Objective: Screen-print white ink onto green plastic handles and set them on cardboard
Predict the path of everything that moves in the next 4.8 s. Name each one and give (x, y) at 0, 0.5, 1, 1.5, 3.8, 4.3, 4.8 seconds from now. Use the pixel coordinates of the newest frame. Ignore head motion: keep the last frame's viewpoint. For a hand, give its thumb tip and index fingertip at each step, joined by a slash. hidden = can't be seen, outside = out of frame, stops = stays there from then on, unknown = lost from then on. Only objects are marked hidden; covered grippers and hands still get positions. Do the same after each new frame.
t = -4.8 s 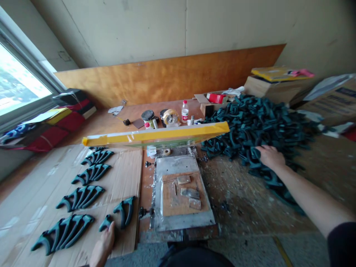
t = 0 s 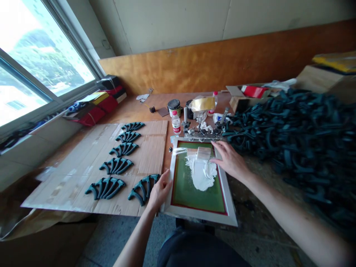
screen printing frame: (199, 179) (198, 179) (199, 181) (214, 122) (219, 134) stops
ink squeegee: (204, 154) (210, 174) (202, 153) hidden hidden (206, 131) (206, 131)
bunch of green handles: hidden hidden hidden hidden (146, 152) (152, 127) (151, 127)
left hand: (172, 180)/(169, 172) (171, 181)/(170, 174) (170, 177)/(167, 170) (157, 132)/(166, 131) (153, 160)/(147, 156) (157, 128)/(155, 128) (158, 127)/(158, 125)
right hand: (215, 157)/(213, 146) (212, 180)/(210, 184) (203, 156)/(198, 145) (211, 175)/(216, 174) (214, 179)/(202, 175) unknown

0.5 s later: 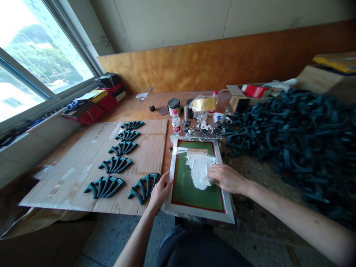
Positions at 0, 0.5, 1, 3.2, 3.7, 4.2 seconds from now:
screen printing frame: (197, 178) (199, 180) (215, 121) (219, 133) stops
ink squeegee: (210, 174) (202, 153) hidden hidden (206, 130) (206, 130)
bunch of green handles: hidden hidden hidden (146, 150) (151, 126) (150, 125)
left hand: (171, 180)/(169, 173) (170, 177)/(167, 169) (157, 131)/(167, 130) (153, 159)/(146, 155) (157, 127)/(154, 127) (158, 126)/(157, 123)
right hand: (212, 179)/(210, 184) (203, 156)/(198, 145) (211, 174)/(216, 173) (213, 178)/(201, 175) unknown

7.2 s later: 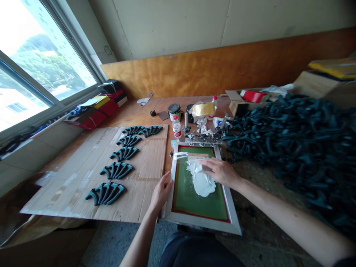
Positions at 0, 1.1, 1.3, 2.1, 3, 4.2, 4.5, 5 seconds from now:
screen printing frame: (199, 184) (215, 130) (215, 130) (215, 130) (199, 183) (215, 131) stops
green plastic handle: hidden (162, 181) (160, 183) (153, 190) stops
green plastic handle: hidden hidden (314, 188) (215, 184) hidden (206, 181) (187, 195) (163, 193)
left hand: (172, 180)/(170, 173) (169, 181)/(172, 189) unknown
right hand: (205, 172)/(200, 165) (238, 186)/(232, 185) (315, 193)/(302, 189) (229, 185)/(218, 177) (208, 175)/(205, 177) (214, 175)/(220, 176) (198, 191)/(199, 190) (278, 158)/(277, 163)

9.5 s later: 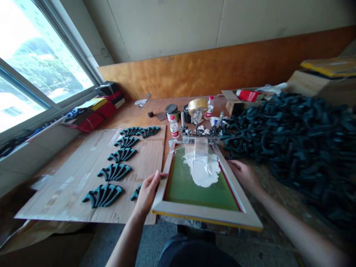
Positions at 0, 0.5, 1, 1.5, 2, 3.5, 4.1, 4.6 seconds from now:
screen printing frame: (200, 180) (197, 182) (197, 182) (209, 144) (200, 131) (198, 183) stops
ink squeegee: (201, 147) (203, 183) (201, 174) (201, 130) (201, 130) (201, 130) (197, 182) (201, 153)
green plastic handle: hidden hidden hidden (206, 181) (177, 193) (132, 203) stops
left hand: (160, 172)/(167, 173) (171, 188)/(169, 180) (170, 186)/(168, 179) (152, 138)/(164, 140) (181, 189)/(188, 193) (167, 181)/(167, 174) (169, 184)/(168, 177) (165, 175)/(166, 170)
right hand: (224, 167)/(220, 164) (207, 182)/(205, 185) (202, 180)/(198, 175) (215, 165)/(220, 166) (198, 184)/(196, 186) (212, 156)/(212, 146) (206, 183)/(203, 185) (204, 147)/(202, 136)

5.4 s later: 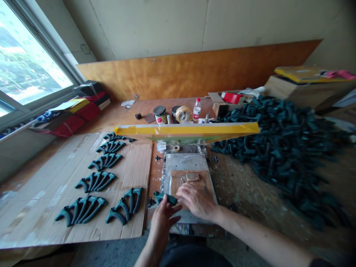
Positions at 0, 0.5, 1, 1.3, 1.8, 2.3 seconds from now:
green plastic handle: (165, 198) (106, 228) hidden hidden hidden hidden
bunch of green handles: hidden hidden (123, 207) (122, 206) (131, 153) (130, 144)
green plastic handle: hidden hidden (197, 182) (186, 185) (188, 184) hidden
left hand: (165, 197)/(172, 203) (113, 219)/(119, 226) (140, 206)/(129, 204) (138, 204)/(128, 206) (140, 158)/(136, 156) (142, 146)/(137, 143)

